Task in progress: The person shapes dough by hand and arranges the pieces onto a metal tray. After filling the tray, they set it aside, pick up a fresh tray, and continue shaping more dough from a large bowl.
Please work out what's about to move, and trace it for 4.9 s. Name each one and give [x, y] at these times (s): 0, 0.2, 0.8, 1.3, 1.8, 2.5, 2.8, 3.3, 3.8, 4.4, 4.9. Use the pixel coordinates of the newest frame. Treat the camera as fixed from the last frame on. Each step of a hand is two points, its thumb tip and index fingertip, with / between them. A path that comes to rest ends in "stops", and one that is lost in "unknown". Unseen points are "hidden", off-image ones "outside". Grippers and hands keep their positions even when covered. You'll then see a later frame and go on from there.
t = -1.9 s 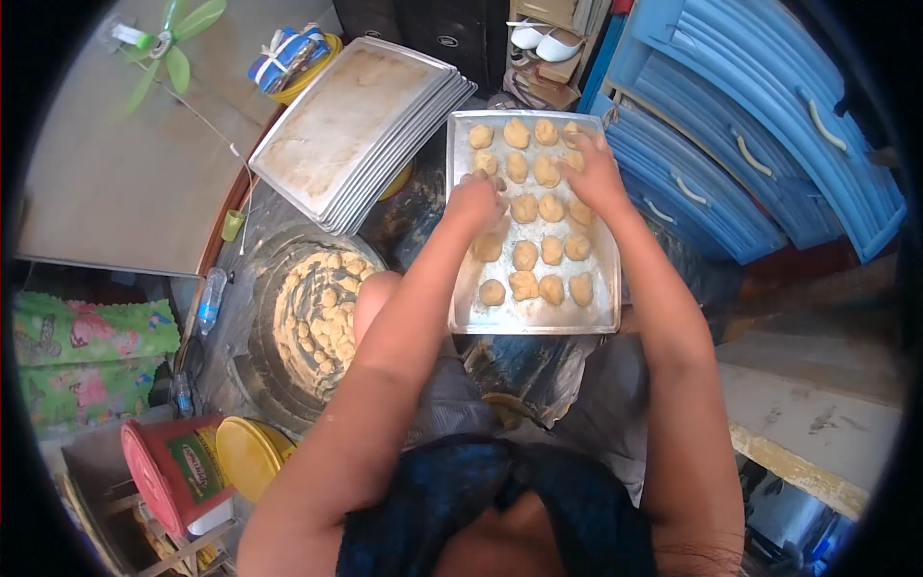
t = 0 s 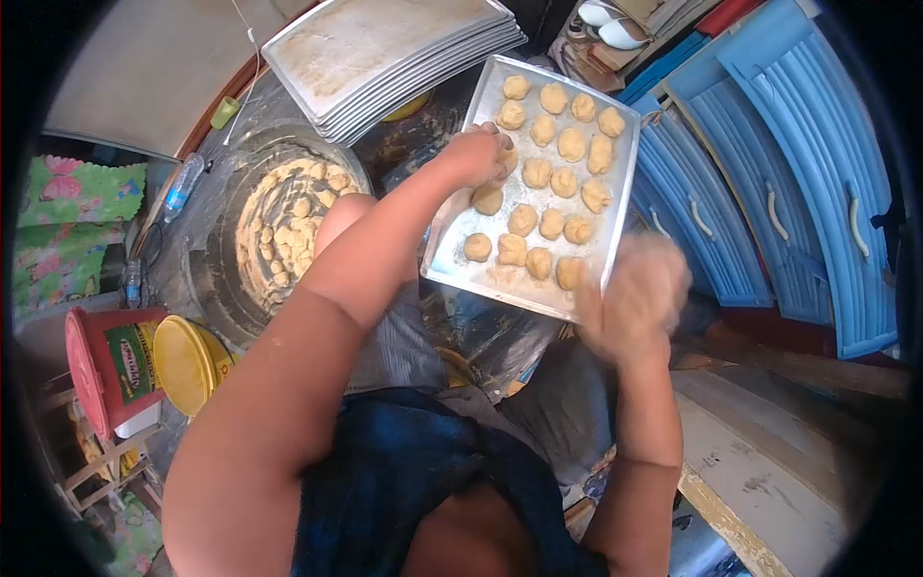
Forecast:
left hand: [502, 170]/[507, 147] [502, 171]/[512, 144] [521, 191]/[542, 167] [525, 223]/[529, 212] [538, 235]/[543, 220] [487, 254]/[491, 241] [482, 249]/[481, 228] [489, 203]/[486, 183] [518, 222]/[512, 208] [475, 228]/[472, 216] [333, 153]/[377, 153]
right hand: [588, 285]/[590, 269] [597, 204]/[599, 182] [562, 203]/[569, 173] [591, 213]/[602, 214] [572, 243]/[579, 220] [518, 277]/[525, 247] [505, 269]/[506, 244] [508, 253]/[514, 233] [547, 229]/[556, 221] [501, 264]/[507, 242] [337, 151]/[341, 165]

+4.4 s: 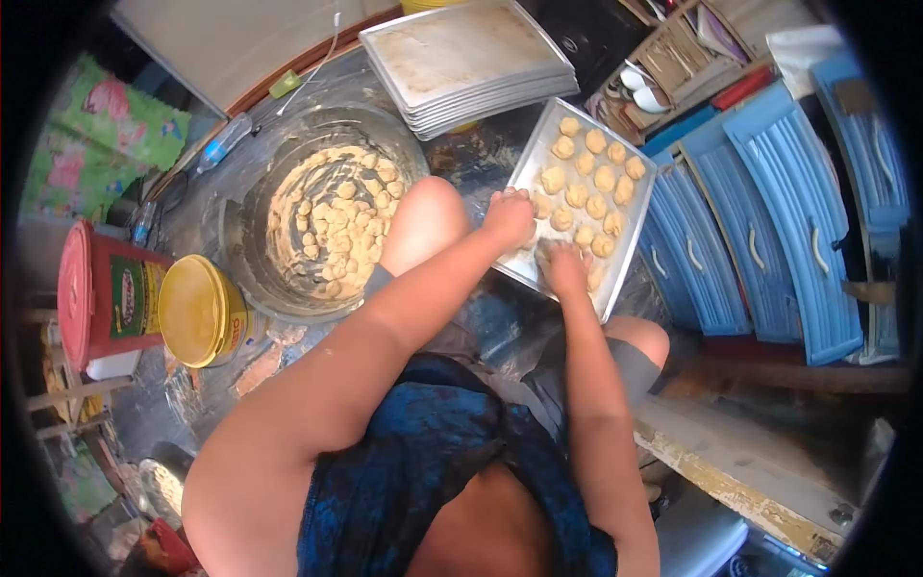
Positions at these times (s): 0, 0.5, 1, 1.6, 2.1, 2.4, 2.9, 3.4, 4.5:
metal baking tray: [461, 52] [461, 52] [461, 52] [461, 52] [461, 52] [460, 51] [463, 53] [473, 42] [590, 197]
left hand: [531, 225]/[529, 216] [455, 132]/[479, 144] [427, 118]/[462, 115] [435, 117]/[461, 133] [437, 99]/[430, 109] [423, 105]/[406, 111] [409, 106]/[403, 112] [453, 77]/[459, 75] [489, 164]/[504, 163]
right hand: [541, 261]/[547, 244] [477, 128]/[452, 144] [432, 135]/[455, 119] [452, 161]/[455, 147] [506, 121]/[507, 127] [476, 311]/[479, 277] [488, 301]/[490, 286] [496, 297]/[500, 281] [663, 273]/[654, 245]

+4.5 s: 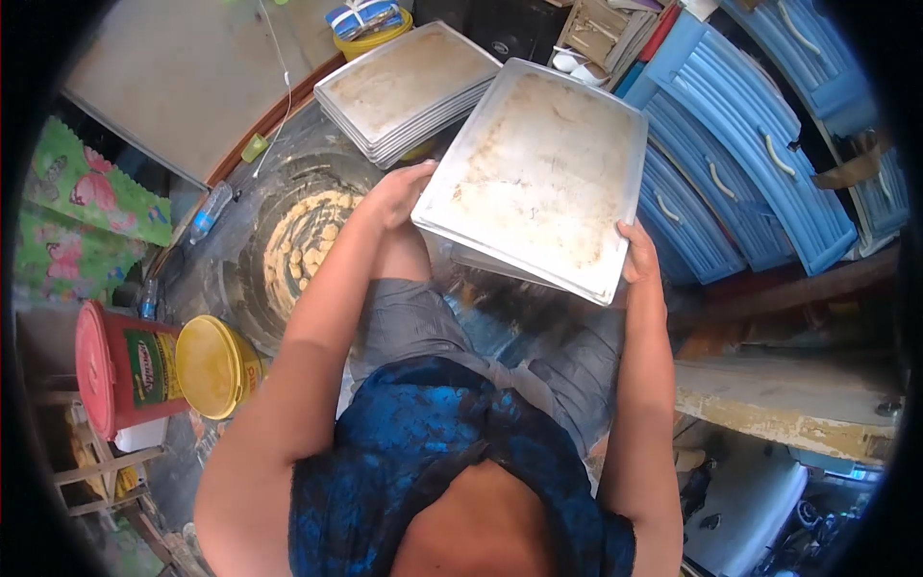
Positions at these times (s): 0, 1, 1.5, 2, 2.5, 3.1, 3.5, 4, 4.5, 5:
handful of dough pieces: hidden hidden hidden hidden [318, 257] [331, 287] [334, 267] [337, 258] [351, 268] [355, 284]
left hand: [433, 170]/[449, 167] [459, 216]/[455, 210] [513, 153]/[500, 126] [525, 186]/[510, 159] [416, 156]/[409, 150] [319, 305]/[323, 315] [340, 271]/[333, 284] [352, 247]/[333, 247] [357, 261]/[339, 256] [322, 290]/[317, 307]
right hand: [620, 223]/[608, 201] [593, 228]/[603, 228] [603, 99]/[648, 84] unknown

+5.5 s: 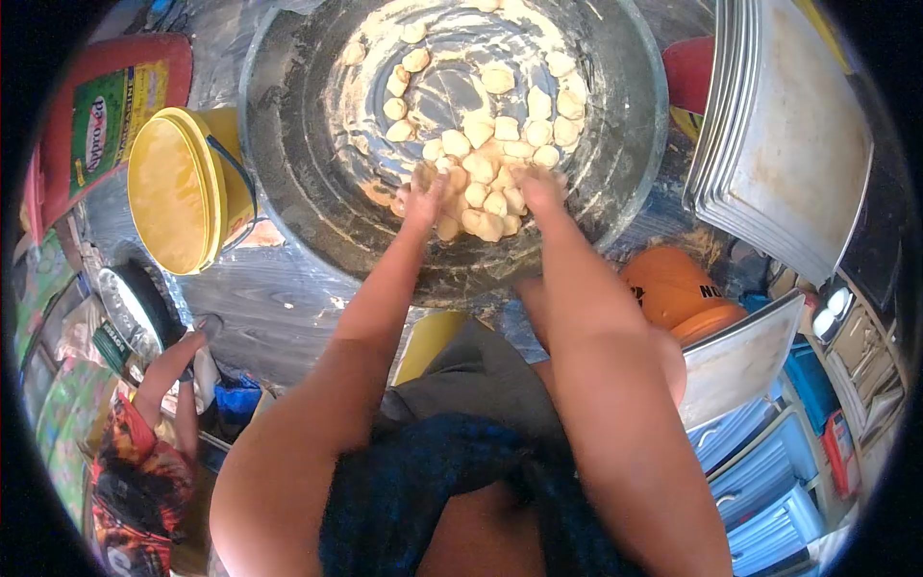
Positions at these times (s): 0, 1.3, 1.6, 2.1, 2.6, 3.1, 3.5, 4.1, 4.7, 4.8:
handful of dough pieces: [480, 195] [481, 194] [484, 198] [483, 197] [485, 197] [449, 209] [430, 390] [721, 466] [701, 409] [701, 409]
dough ball: hidden hidden hidden hidden hidden hidden hidden hidden [732, 399] [753, 395]
left hand: [450, 174]/[417, 164] [474, 229]/[473, 186] [485, 232]/[482, 188] [482, 227]/[477, 185] [482, 224]/[477, 189] [423, 223]/[417, 183] [383, 449]/[352, 379] [713, 468]/[742, 459] [757, 371]/[772, 349] [765, 368]/[784, 344]
right hand: [505, 179]/[538, 162] [490, 228]/[493, 175] [509, 216]/[505, 179] [507, 208]/[506, 183] [504, 209]/[502, 186] [475, 207]/[472, 158] [472, 392]/[519, 256] [710, 458]/[740, 443] [726, 407]/[737, 405] [749, 403]/[764, 398]

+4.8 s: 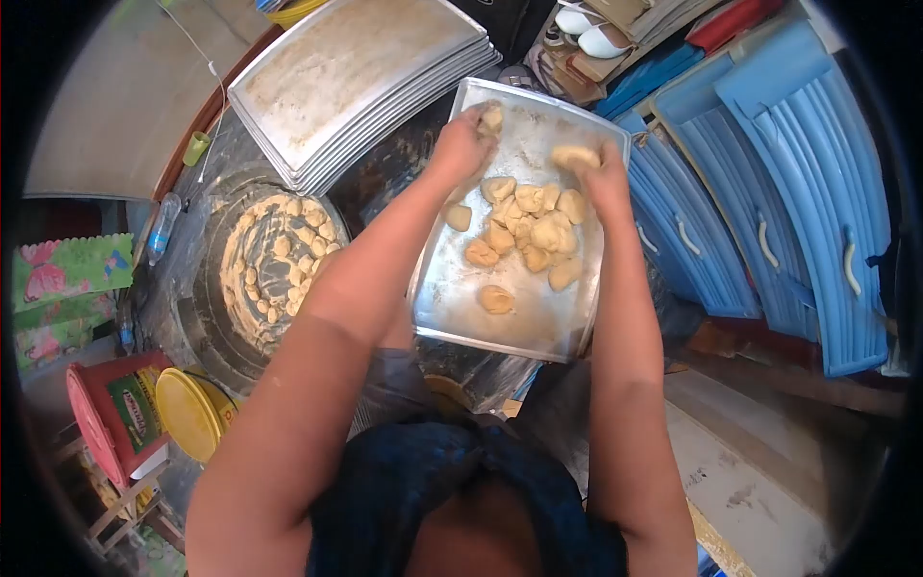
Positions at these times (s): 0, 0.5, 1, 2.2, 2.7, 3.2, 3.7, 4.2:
dough ball: [574, 156] [535, 119] stops
dough ball: hidden hidden hidden hidden hidden hidden [564, 232] [588, 185]
left hand: [496, 139]/[486, 111] [503, 154]/[498, 122] [529, 160]/[537, 129] [490, 162]/[496, 146] [484, 147]/[484, 144] [507, 186]/[526, 163] [545, 199]/[551, 183] [524, 234]/[531, 212]
right hand: [570, 164]/[586, 140] [545, 140]/[560, 116] [557, 148]/[561, 127] [590, 144]/[611, 133] [523, 162]/[538, 140] [559, 169]/[571, 156] [571, 231]/[580, 216] [591, 189]/[601, 176]

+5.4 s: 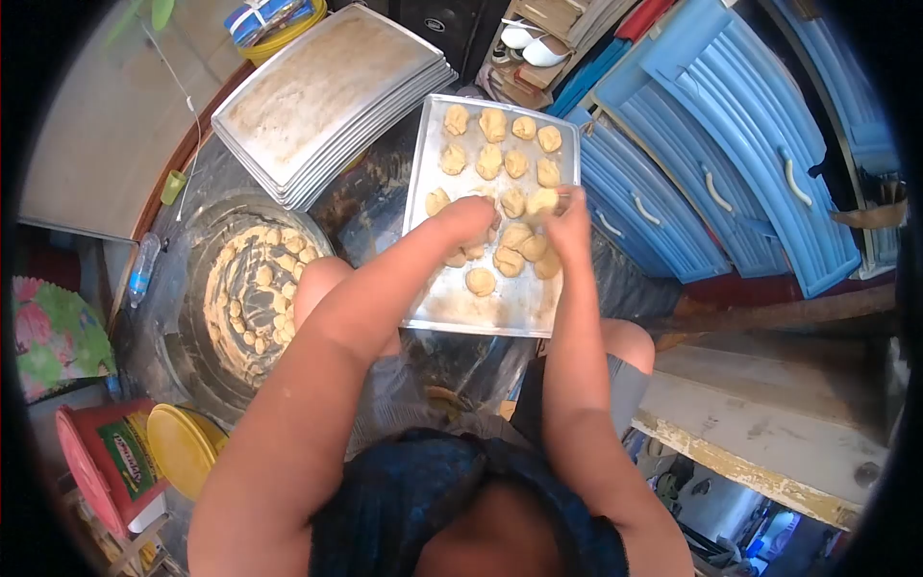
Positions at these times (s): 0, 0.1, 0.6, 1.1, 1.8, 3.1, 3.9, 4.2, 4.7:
dough ball: [542, 202] [561, 196] [543, 208] stops
dough ball: hidden hidden hidden hidden hidden hidden [550, 287] [510, 296] [524, 289]
left hand: [485, 233]/[489, 224] [480, 238]/[487, 232] [486, 203]/[488, 192] [503, 219]/[506, 209] [457, 200]/[449, 180] [513, 242]/[516, 228] [442, 234]/[433, 213] [468, 271]/[472, 245] [428, 248]/[428, 225]
right hand: [540, 212]/[557, 192] [561, 200]/[571, 185] [538, 212]/[550, 200] [542, 216]/[546, 203] [498, 244]/[511, 233] [547, 249]/[549, 236] [544, 296]/[561, 277] [501, 303]/[511, 281] [520, 293]/[531, 282]

